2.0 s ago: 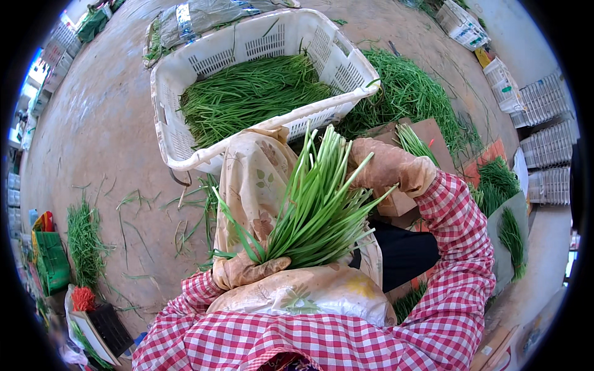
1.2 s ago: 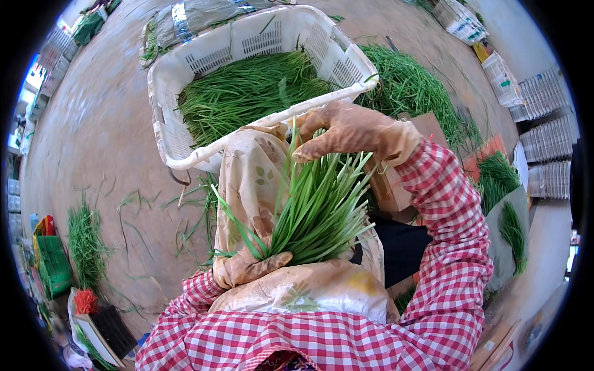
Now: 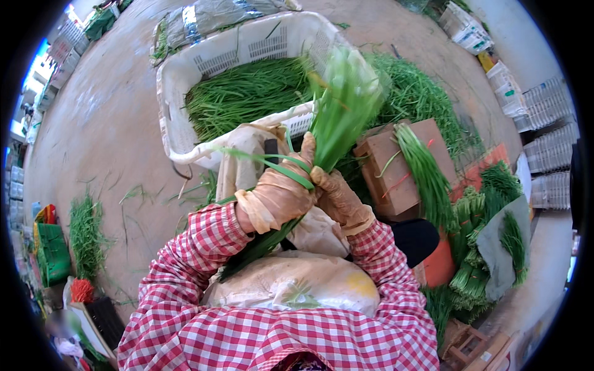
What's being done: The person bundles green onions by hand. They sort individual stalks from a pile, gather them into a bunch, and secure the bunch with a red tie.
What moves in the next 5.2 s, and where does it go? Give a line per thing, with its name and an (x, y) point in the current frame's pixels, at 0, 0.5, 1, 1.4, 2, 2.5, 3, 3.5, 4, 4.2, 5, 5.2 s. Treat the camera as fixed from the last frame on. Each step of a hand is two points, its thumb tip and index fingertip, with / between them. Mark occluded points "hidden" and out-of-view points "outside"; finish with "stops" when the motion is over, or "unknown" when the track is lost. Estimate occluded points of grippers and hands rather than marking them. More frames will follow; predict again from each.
large bunch of green onions: (325, 148) (436, 165) (423, 208) (405, 209) (423, 205) (415, 204) (406, 208) (406, 205) (404, 205) (407, 207) (391, 202) (403, 209)
left hand: (315, 188)/(314, 163) (351, 242)/(372, 223) (343, 216)/(357, 201) (349, 248)/(366, 227) (349, 276)/(353, 254) (378, 200)/(377, 184) (381, 203)/(380, 207) (386, 207)/(384, 199) (366, 258)/(364, 260) (354, 265)/(348, 264) (393, 154)/(374, 155) (381, 132)/(367, 153)
right hand: (313, 173)/(298, 153) (452, 170)/(414, 152) (443, 224)/(401, 203) (422, 221)/(386, 194) (441, 220)/(390, 194) (439, 225)/(391, 222) (428, 221)/(382, 217) (430, 223)/(381, 227) (428, 217)/(377, 213) (430, 218)/(381, 216) (412, 227)/(360, 220) (419, 227)/(372, 215)

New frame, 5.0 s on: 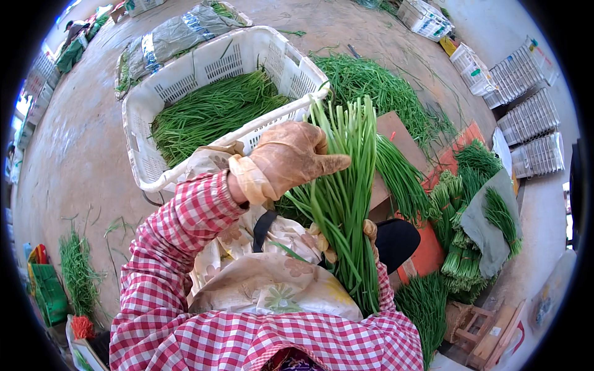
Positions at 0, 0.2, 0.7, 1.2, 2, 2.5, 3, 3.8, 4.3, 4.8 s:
large bunch of green onions: (347, 199) (363, 204) (370, 205) (365, 208) (358, 208) (357, 204) (357, 205) (357, 203) (357, 205) (356, 209)
handful of thin green onion stalks: hidden hidden hidden hidden hidden (207, 205) (238, 180) (235, 186) (236, 201) (233, 200)
left hand: (335, 152)/(318, 157) (314, 133)/(306, 156) (293, 166)/(325, 173) (283, 144)/(296, 137) (352, 205)/(341, 161) (172, 132)/(198, 127) (169, 109)/(193, 112) (234, 142)/(230, 138) (319, 205)/(324, 187) (322, 229)/(320, 227)
right hand: (373, 221)/(319, 222) (383, 220)/(331, 216) (398, 218)/(346, 224) (394, 215)/(336, 222) (380, 215)/(328, 217) (384, 215)/(330, 218) (386, 220)/(356, 207) (384, 219)/(339, 210) (384, 218)/(341, 204) (393, 215)/(332, 197)

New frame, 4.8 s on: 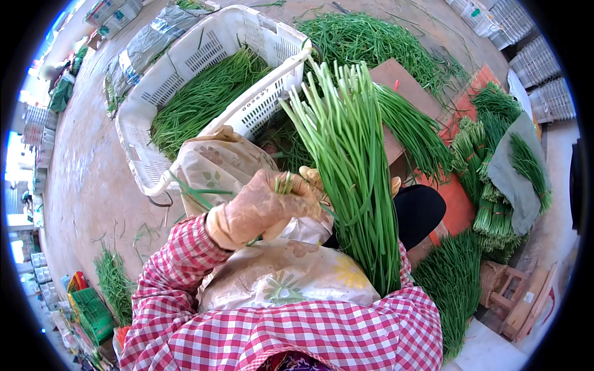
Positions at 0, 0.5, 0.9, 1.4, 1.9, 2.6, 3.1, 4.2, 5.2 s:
large bunch of green onions: (357, 176) (345, 170) (342, 170) (332, 173) (333, 172) (332, 168) (325, 172) hidden hidden
handful of thin green onion stalks: (209, 193) (244, 207) (251, 199) (252, 189) (226, 183) (224, 185) (215, 188) (260, 190) (181, 272)
left hand: (313, 207)/(312, 205) (253, 161)/(256, 158) (273, 109)/(285, 121) (255, 111)/(263, 111) (311, 171)/(305, 155) (300, 180)/(294, 168) (300, 173)/(286, 150) (288, 192)/(283, 194) (124, 253)/(128, 252)
right hand: (402, 179)/(328, 167) (392, 191)/(314, 178) (379, 186)/(308, 191) (368, 173)/(307, 175) (366, 176)/(313, 174) (375, 171)/(320, 156) (364, 168)/(312, 155) unknown

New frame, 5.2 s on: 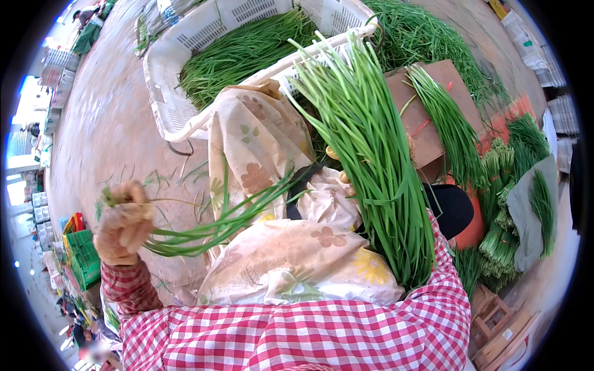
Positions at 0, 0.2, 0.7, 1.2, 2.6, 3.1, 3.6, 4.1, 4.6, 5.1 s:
large bunch of green onions: hidden hidden hidden hidden (329, 142) (320, 145) (339, 158) (322, 153) (222, 85) (224, 79)
handful of thin green onion stalks: (200, 237) (162, 244) (115, 232) (141, 218) hidden hidden hidden hidden hidden hidden
left hand: (135, 207)/(140, 206) (107, 200)/(113, 190) (112, 182)/(116, 175) (132, 163)/(149, 156) (247, 53)/(296, 40) (262, 39)/(302, 28) (267, 64)/(284, 40) (277, 65)/(286, 48) unknown

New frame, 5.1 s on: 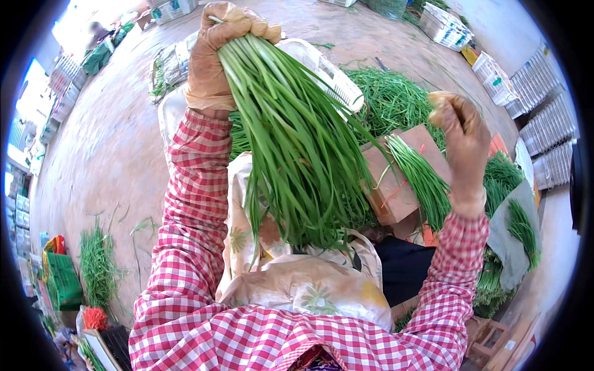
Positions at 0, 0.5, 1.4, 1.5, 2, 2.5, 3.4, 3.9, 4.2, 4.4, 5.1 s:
large bunch of green onions: (288, 134) (312, 123) (293, 145) (287, 132) (318, 139) (332, 75) (408, 93) (439, 141) (433, 139) (493, 143) (462, 197)
left hand: (252, 23)/(234, 20) (260, 22)/(249, 19) (249, 31)/(246, 27) (258, 19)/(250, 19) (292, 19)/(294, 6) (464, 144)/(467, 139) outside (470, 51)/(482, 54) unknown
right hand: (425, 121)/(427, 103) (326, 167)/(325, 149) (377, 220)/(381, 223) (390, 202)/(394, 207) (380, 148)/(408, 99) (387, 186)/(387, 170) (382, 222)/(385, 219) (403, 88)/(417, 55) (437, 79)/(446, 46) (482, 107)/(493, 80) (460, 197)/(459, 172)

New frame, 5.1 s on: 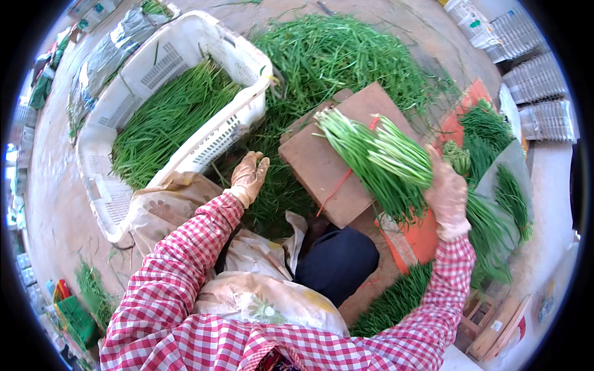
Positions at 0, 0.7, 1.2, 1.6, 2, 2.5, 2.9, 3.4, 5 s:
large bunch of green onions: (436, 181) (373, 150) (360, 143) (381, 147) (381, 147) (381, 147) (381, 147) (378, 140) (375, 159)
small bunch of green onions: (371, 162) (367, 149) hidden hidden hidden hidden hidden hidden hidden
loose green onion stalk: hidden hidden hidden hidden (277, 197) (324, 151) (402, 166) hidden hidden
left hand: (265, 160)/(259, 150) (261, 238)/(262, 222) (219, 178)/(216, 188) (217, 180)/(214, 181) (249, 148)/(261, 168) (301, 147)/(309, 150) (249, 143)/(264, 148) (261, 164)/(268, 174) (366, 109)/(362, 111)
right hand: (434, 177)/(431, 144) (366, 144)/(387, 110) (347, 144)/(372, 102) (412, 143)/(427, 134) (296, 203)/(306, 147) (370, 172)/(363, 170) (430, 180)/(420, 181) (366, 146)/(407, 110) (339, 161)/(379, 123)

